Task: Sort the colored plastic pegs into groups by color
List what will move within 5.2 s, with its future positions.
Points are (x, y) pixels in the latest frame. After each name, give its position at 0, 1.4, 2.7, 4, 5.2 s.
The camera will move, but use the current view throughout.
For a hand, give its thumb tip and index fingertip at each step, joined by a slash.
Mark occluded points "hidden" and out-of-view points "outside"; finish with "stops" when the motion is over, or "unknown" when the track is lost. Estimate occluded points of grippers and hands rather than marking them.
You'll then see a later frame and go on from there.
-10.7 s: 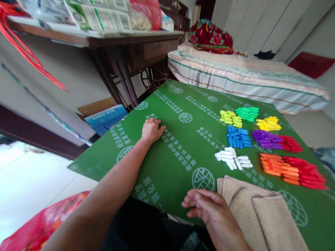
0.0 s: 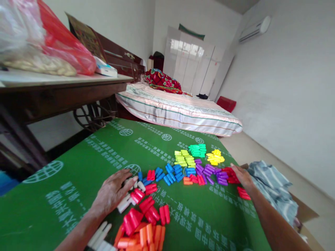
white plastic pegs: (123, 206) (101, 241) stops
lime plastic pegs: (184, 159) (172, 156) (162, 192) stops
green plastic pegs: (197, 150) (197, 150) (197, 154) (170, 190) (170, 190)
yellow plastic pegs: (215, 157) (215, 157) (215, 157) (206, 164) (181, 186)

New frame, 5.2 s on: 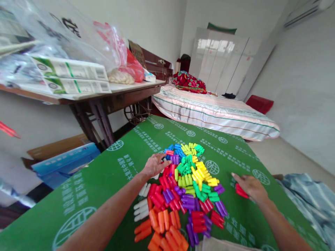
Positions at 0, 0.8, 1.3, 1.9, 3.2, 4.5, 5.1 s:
white plastic pegs: (142, 206) (142, 206) (142, 206) hidden (129, 207) hidden hidden
red plastic pegs: (162, 192) (162, 192) (162, 192) (162, 192) (143, 193) hidden hidden
blue plastic pegs: (175, 150) (177, 147) (180, 146) (189, 158) (186, 171) hidden hidden
lime plastic pegs: (186, 180) (176, 181) (161, 181) (162, 185) hidden hidden hidden
green plastic pegs: (191, 174) (188, 165) (194, 161) hidden hidden hidden hidden
yellow plastic pegs: (202, 174) (192, 172) (200, 168) (200, 168) hidden hidden hidden
left hand: (170, 162)/(169, 158) (187, 155)/(181, 159) (189, 156)/(187, 156) (185, 160)/(182, 157) (183, 197)/(179, 180) (171, 208)/(173, 185) (195, 178)/(192, 169)
right hand: (233, 174)/(239, 185) (181, 172)/(183, 169) (169, 167)/(167, 168) (189, 148)/(191, 147) (181, 158)/(182, 155) (191, 165)/(193, 158) (173, 160)/(173, 159)

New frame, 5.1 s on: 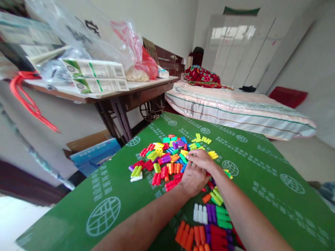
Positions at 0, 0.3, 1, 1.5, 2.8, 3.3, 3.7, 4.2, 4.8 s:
orange triple peg: (185, 235) (185, 235) (185, 235) (186, 242) hidden hidden hidden hidden (166, 204)
red double peg: hidden hidden hidden (227, 210) hidden (209, 203) (199, 198) stops
left hand: (211, 177)/(208, 166) (198, 163)/(193, 156) (186, 176)/(183, 166) (187, 246)/(189, 199) (214, 221)/(214, 200) (204, 209)/(205, 193) (189, 204)/(194, 191) (179, 198)/(186, 187) (196, 204)/(197, 195)
right hand: (187, 156)/(187, 155) (201, 202)/(200, 180) (201, 174)/(198, 165) (225, 214)/(231, 189) (214, 191)/(211, 182) (214, 188)/(209, 183) (209, 185)/(203, 180) (219, 190)/(215, 186) (221, 191)/(217, 186)

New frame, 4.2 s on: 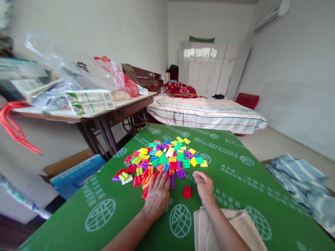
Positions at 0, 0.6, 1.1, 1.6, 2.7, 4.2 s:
left hand: (165, 188)/(170, 179) (178, 189)/(180, 183) (197, 202)/(197, 193) (196, 199)/(197, 187) (205, 190)/(205, 182) (204, 194)/(203, 184)
right hand: (194, 174)/(192, 173) (197, 176)/(195, 175) (196, 177)/(195, 176) (196, 175)/(196, 176) (192, 164)/(194, 169) (195, 163)/(192, 162)

